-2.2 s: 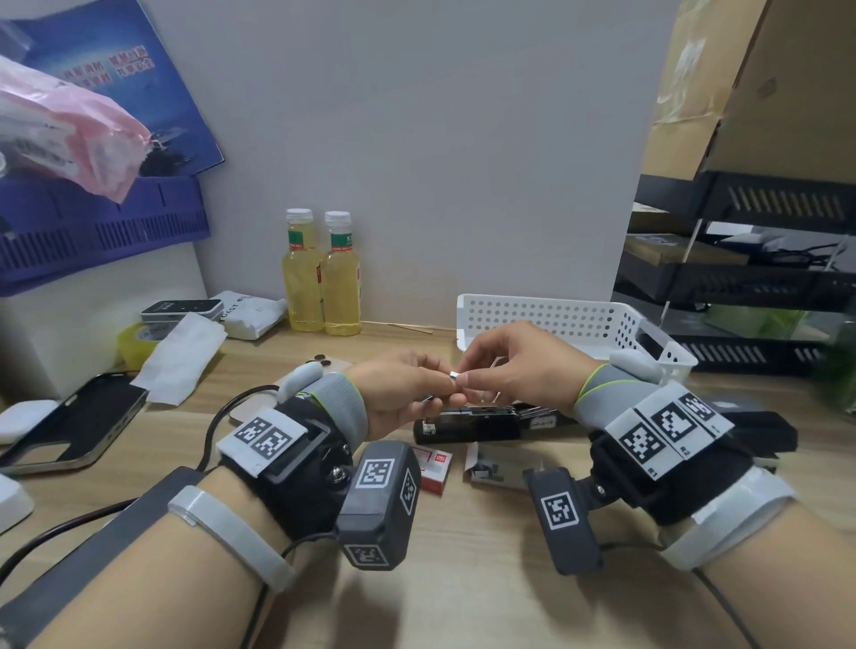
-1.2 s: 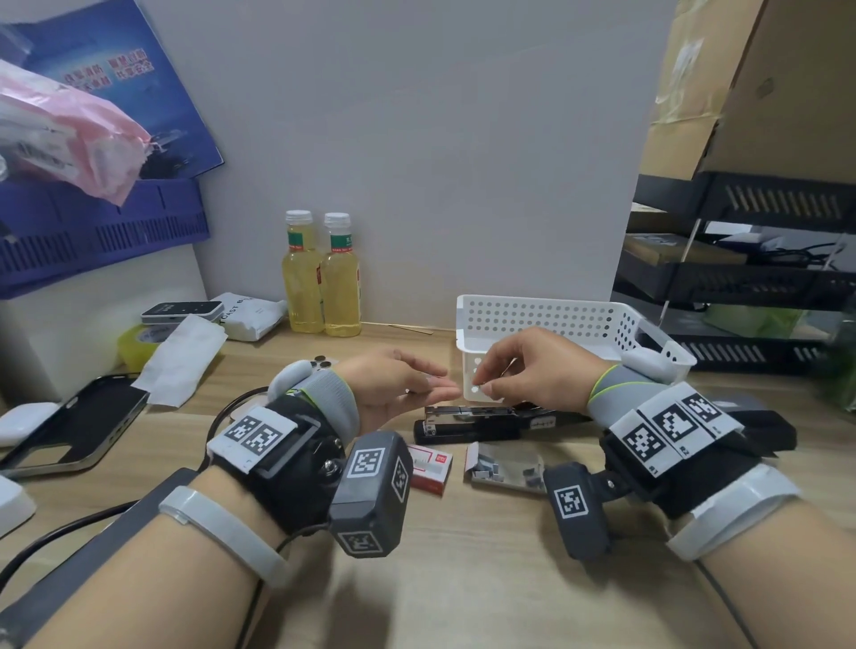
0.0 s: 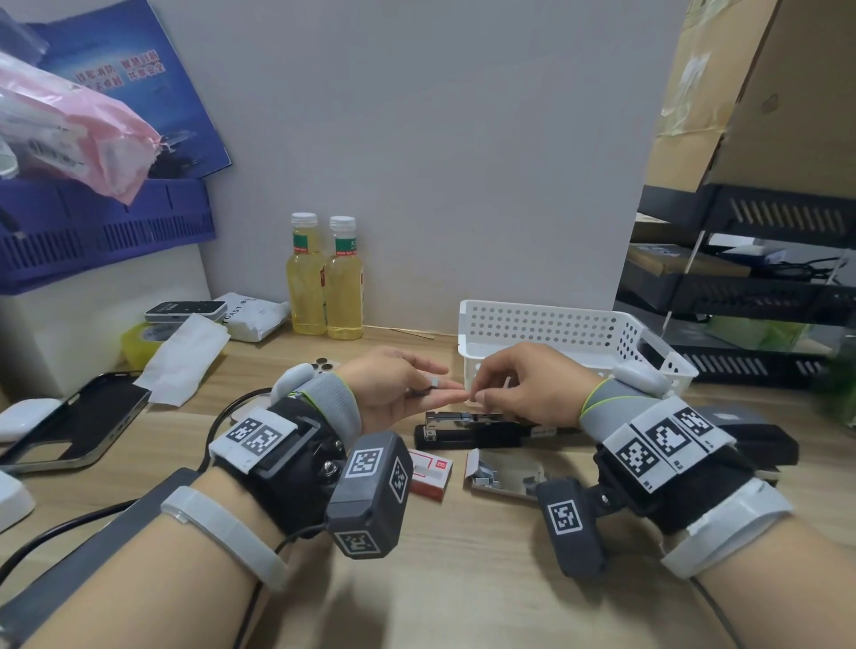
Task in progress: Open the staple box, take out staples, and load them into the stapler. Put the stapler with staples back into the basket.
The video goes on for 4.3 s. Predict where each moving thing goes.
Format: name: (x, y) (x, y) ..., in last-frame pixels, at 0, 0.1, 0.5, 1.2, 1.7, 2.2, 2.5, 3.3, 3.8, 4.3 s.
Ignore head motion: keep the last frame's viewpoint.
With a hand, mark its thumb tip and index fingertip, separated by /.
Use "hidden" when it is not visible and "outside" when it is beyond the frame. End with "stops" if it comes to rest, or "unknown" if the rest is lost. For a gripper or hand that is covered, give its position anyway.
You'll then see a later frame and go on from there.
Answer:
small black stapler: (475, 432) (475, 432) (475, 432) (475, 432) (475, 432) (475, 432) (484, 430) (489, 422) (464, 423) (458, 383)
short silver staple strip: (472, 397) (475, 399) (473, 371) (494, 412) (490, 417) hidden hidden hidden hidden hidden
left hand: (430, 390)/(451, 375) (430, 391)/(452, 377) (443, 380)/(461, 379) (421, 407)/(457, 377) (443, 385)/(464, 380) (438, 384)/(449, 384) (461, 424)/(447, 422) (457, 417)/(441, 415) (442, 385)/(433, 415) (398, 349)/(407, 377)
right hand: (477, 397)/(474, 401) (479, 390)/(480, 403) (475, 373)/(473, 369) (496, 415)/(498, 412) (493, 422)/(494, 415) (511, 390)/(495, 402) (542, 395)/(535, 398) (545, 361)/(538, 346) (447, 430)/(444, 406) (445, 393)/(450, 372)

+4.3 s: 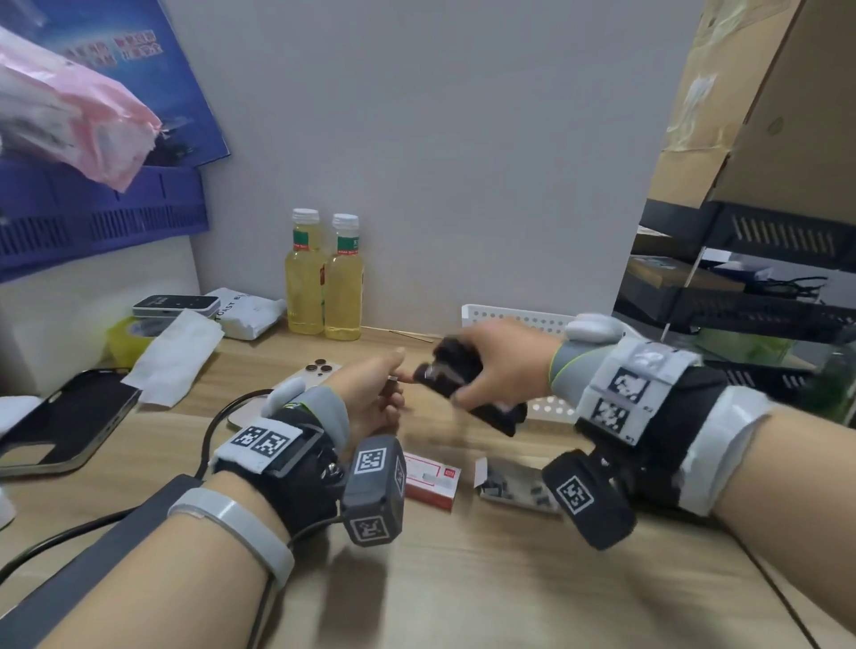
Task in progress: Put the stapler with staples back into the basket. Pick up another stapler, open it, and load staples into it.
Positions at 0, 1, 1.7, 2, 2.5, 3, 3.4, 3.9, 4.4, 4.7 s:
small black stapler: (468, 389) (482, 346) (490, 344) stops
large black stapler: (779, 461) (779, 461) (734, 501) (740, 507) (665, 492) (654, 493) (621, 477) (667, 484) stops
cardboard tray of staples: (515, 486) (515, 486) (532, 495) (621, 579) (713, 630) stops
left hand: (404, 352)/(412, 381) (445, 381)/(452, 378) (512, 482)/(522, 456) (593, 554)/(605, 524) (574, 477)/(550, 446) (562, 474)/(546, 459) (535, 459)/(523, 432) (650, 534)/(661, 527) (658, 578)/(659, 563) (649, 544)/(650, 542)
right hand: (456, 400)/(460, 378) (475, 324)/(488, 332) (685, 432)/(661, 433) (729, 488)/(704, 461) (656, 450)/(654, 437) (695, 485)/(679, 487) (693, 486)/(680, 481) (701, 502)/(699, 514) (679, 561)/(668, 565) (670, 534)/(667, 541)

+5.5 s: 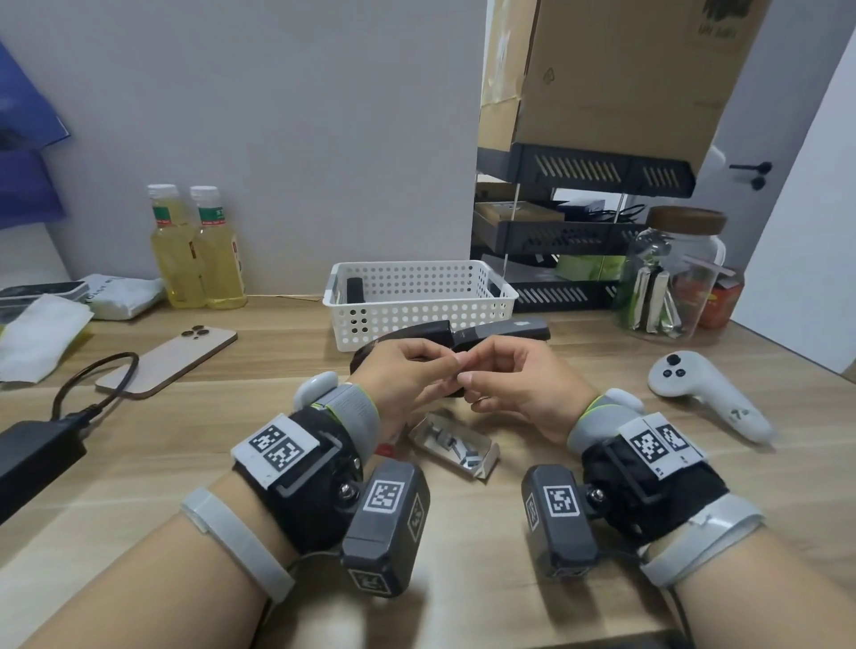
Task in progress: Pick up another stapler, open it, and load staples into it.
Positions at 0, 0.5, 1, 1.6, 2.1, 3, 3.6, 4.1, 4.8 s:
large black stapler: (408, 339) (408, 339) (408, 339) (408, 339) (416, 356) (408, 361) (405, 364) (395, 345) (395, 345)
short silver staple strip: (459, 368) (508, 349) (517, 359) (510, 359) (510, 365) (507, 372) (492, 362) (490, 363) (479, 381)
short silver staple strip: hidden hidden hidden (428, 404) hidden hidden (423, 341) (435, 365) (437, 368)
left hand: (464, 359)/(460, 364) (448, 392)/(455, 394) (446, 407)/(455, 410) (445, 416)/(441, 414) (439, 362)/(430, 335) (420, 353)/(406, 329) (439, 350)/(428, 322) (449, 376)/(455, 367) (450, 375)/(455, 371)
right hand: (462, 380)/(460, 369) (510, 357)/(509, 347) (524, 364)/(511, 353) (513, 356)/(508, 355) (522, 362)/(533, 356) (507, 367)/(523, 363) (492, 364)/(508, 364) (491, 371)/(496, 365) (484, 386)/(492, 383)

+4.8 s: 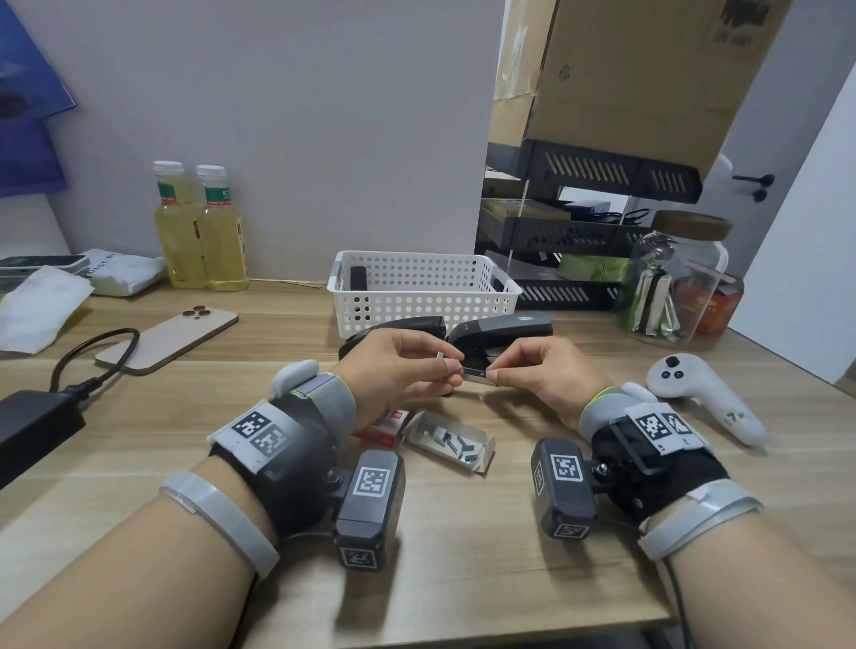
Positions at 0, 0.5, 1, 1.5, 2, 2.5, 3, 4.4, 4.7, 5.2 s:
short silver staple strip: (441, 357) (464, 367) (481, 348) (470, 369) (470, 372) (462, 373) (472, 357) hidden hidden hidden
short silver staple strip: hidden hidden hidden hidden hidden hidden hidden (444, 409) (449, 378) (455, 366)
left hand: (454, 365)/(459, 362) (460, 371)/(462, 362) (467, 373)/(462, 369) (450, 358)/(466, 360) (456, 378)/(460, 377) (455, 375)/(464, 368) (456, 390)/(457, 390) (447, 404)/(444, 406) (445, 379)/(445, 379) (451, 373)/(451, 365)
right hand: (486, 378)/(494, 376) (467, 376)/(467, 364) (486, 352)/(487, 343) (478, 377)/(478, 369) (475, 376)/(478, 370) (467, 374)/(467, 363) (473, 362)/(471, 353) (488, 351)/(473, 370) (471, 358)/(466, 356) (461, 374)/(464, 362)

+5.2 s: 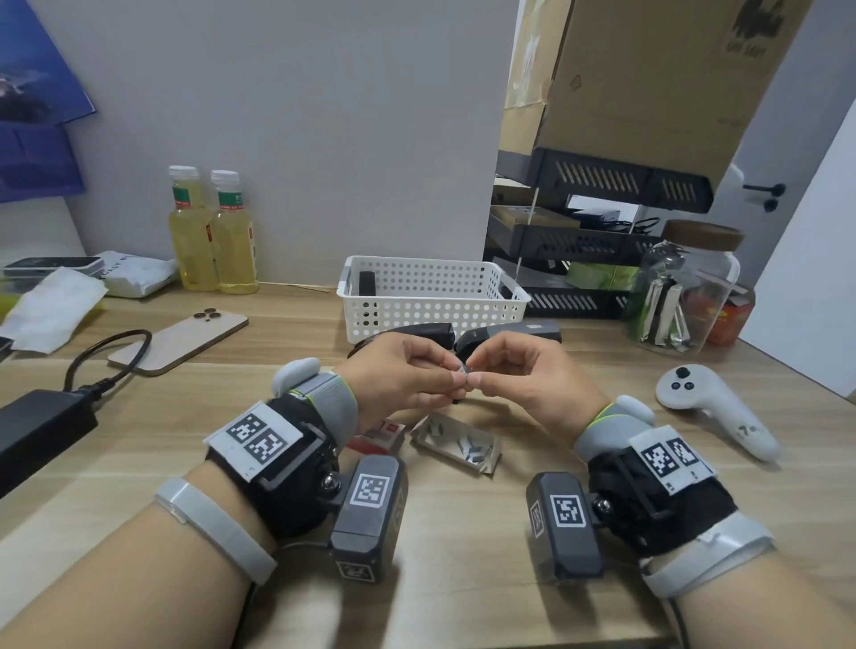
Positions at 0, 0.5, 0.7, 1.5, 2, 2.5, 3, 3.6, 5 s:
large black stapler: (415, 336) (415, 336) (415, 336) (415, 336) (415, 336) (415, 336) (415, 336) (405, 359) (408, 361)
short silver staple strip: (464, 373) (478, 355) (481, 355) (453, 378) (454, 364) (478, 342) (454, 372) hidden hidden
left hand: (460, 380)/(460, 373) (454, 381)/(452, 373) (439, 380)/(443, 378) (446, 379)/(449, 378) (449, 362)/(451, 371) (434, 329)/(432, 343) (383, 289)/(381, 302) (409, 324)/(402, 318) (415, 343)/(407, 328)
right hand: (469, 382)/(473, 370) (481, 365)/(484, 354) (480, 363)/(480, 349) (455, 380)/(461, 374) (459, 363)/(461, 363) (482, 347)/(482, 340) (453, 376)/(456, 371) (450, 376)/(455, 370) (458, 382)/(459, 384)

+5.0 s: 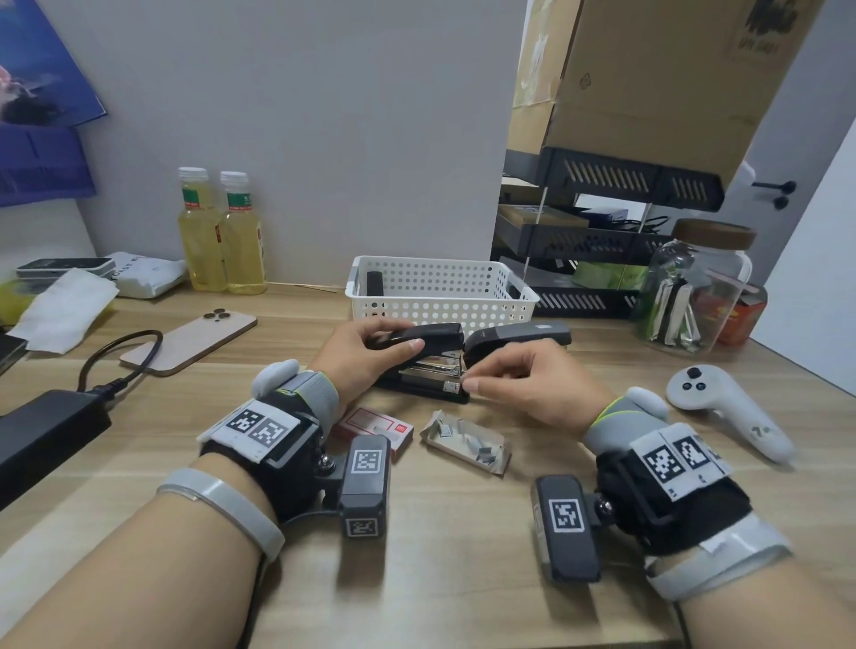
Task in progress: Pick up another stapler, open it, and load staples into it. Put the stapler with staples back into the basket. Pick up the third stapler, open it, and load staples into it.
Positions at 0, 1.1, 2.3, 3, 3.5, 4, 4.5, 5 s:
large black stapler: (420, 361) (421, 358) (400, 284) stops
black and grey stapler: (516, 337) (516, 337) (516, 337) (508, 352) (505, 357) (478, 352) (457, 352) (445, 343)
left hand: (424, 344)/(416, 328) (421, 341)/(406, 336) (341, 295)/(341, 297) (372, 319)/(374, 328) (535, 356)/(534, 324) (445, 279)/(439, 273) (391, 318)/(379, 327) (452, 429)/(463, 420)
right hand: (468, 383)/(469, 385) (484, 383)/(465, 365) (398, 265)/(411, 262) (522, 352)/(506, 331) (523, 375)/(519, 359) (524, 369)/(532, 363) (527, 352)/(534, 348) (482, 455)/(457, 433)

